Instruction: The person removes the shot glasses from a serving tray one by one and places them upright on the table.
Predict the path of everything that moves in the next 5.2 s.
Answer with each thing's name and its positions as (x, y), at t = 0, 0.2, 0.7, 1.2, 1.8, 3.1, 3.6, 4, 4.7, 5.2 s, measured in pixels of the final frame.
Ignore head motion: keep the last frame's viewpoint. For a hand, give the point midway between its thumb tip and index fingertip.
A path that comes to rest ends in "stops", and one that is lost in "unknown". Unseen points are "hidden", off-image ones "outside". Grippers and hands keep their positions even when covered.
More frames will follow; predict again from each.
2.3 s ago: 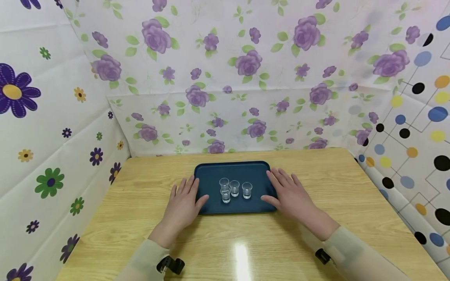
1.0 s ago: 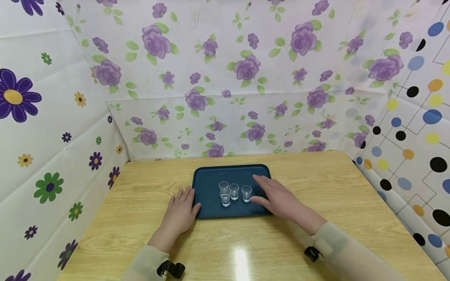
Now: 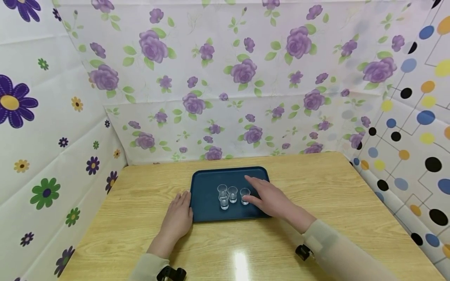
clear shot glass: (245, 196) (245, 196) (245, 196) (245, 196) (245, 196) (248, 197) (263, 191) (274, 185) (288, 180) (292, 178)
right hand: (242, 186) (241, 186) (241, 186) (240, 187) (238, 193) (243, 195) (257, 188) (269, 181) (282, 176) (286, 175)

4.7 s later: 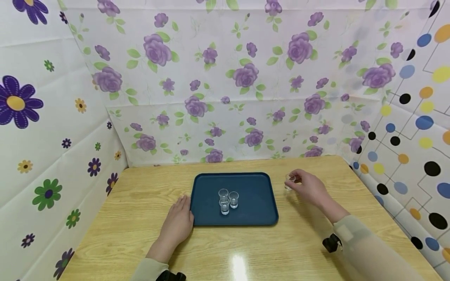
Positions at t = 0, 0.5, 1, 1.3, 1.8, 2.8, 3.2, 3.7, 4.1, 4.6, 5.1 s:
right hand: (283, 179) (287, 178) (288, 180) (288, 180) (286, 173) (257, 174) (247, 178) (236, 184) (232, 189) (230, 192) (230, 194)

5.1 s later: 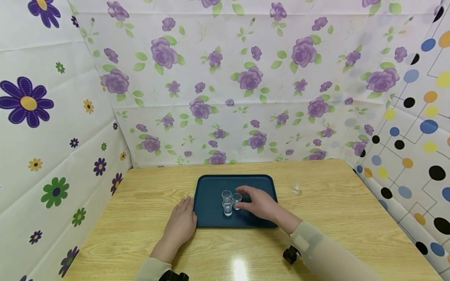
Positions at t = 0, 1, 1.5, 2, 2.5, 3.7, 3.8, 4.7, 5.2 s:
clear shot glass: (237, 201) (237, 201) (240, 201) (252, 197) (268, 192) (301, 193) (303, 193) (312, 188) (310, 186)
right hand: (233, 196) (233, 199) (236, 198) (248, 195) (263, 190) (295, 190) (297, 190) (306, 184) (304, 182)

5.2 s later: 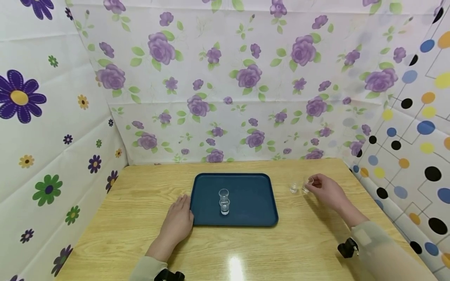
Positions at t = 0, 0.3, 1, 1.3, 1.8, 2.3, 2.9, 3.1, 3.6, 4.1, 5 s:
right hand: (302, 182) (301, 182) (299, 183) (300, 179) (294, 171) (276, 172) (253, 180) (247, 184) (234, 191) (226, 194) (219, 197)

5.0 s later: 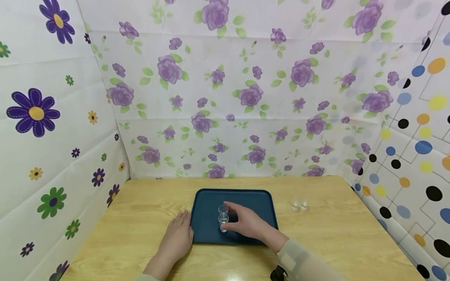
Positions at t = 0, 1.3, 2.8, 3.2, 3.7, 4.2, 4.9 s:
clear shot glass: (224, 223) (227, 217) (247, 209) (258, 205) (273, 204) (287, 208) (299, 215)
right hand: (220, 211) (222, 212) (242, 208) (254, 204) (268, 203) (281, 206) (293, 213)

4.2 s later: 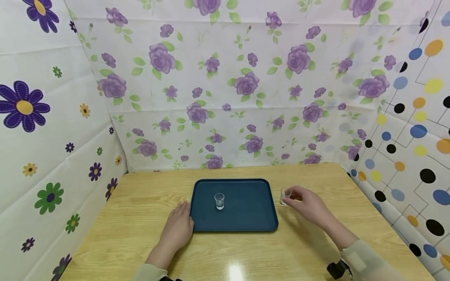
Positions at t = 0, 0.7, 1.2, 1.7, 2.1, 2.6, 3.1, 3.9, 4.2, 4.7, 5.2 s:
clear shot glass: (285, 197) (296, 203) (298, 204) stops
right hand: (279, 195) (290, 201) (291, 203) (292, 204) (293, 204) (295, 191) (282, 184) (257, 184) (249, 187) (238, 189) (228, 192)

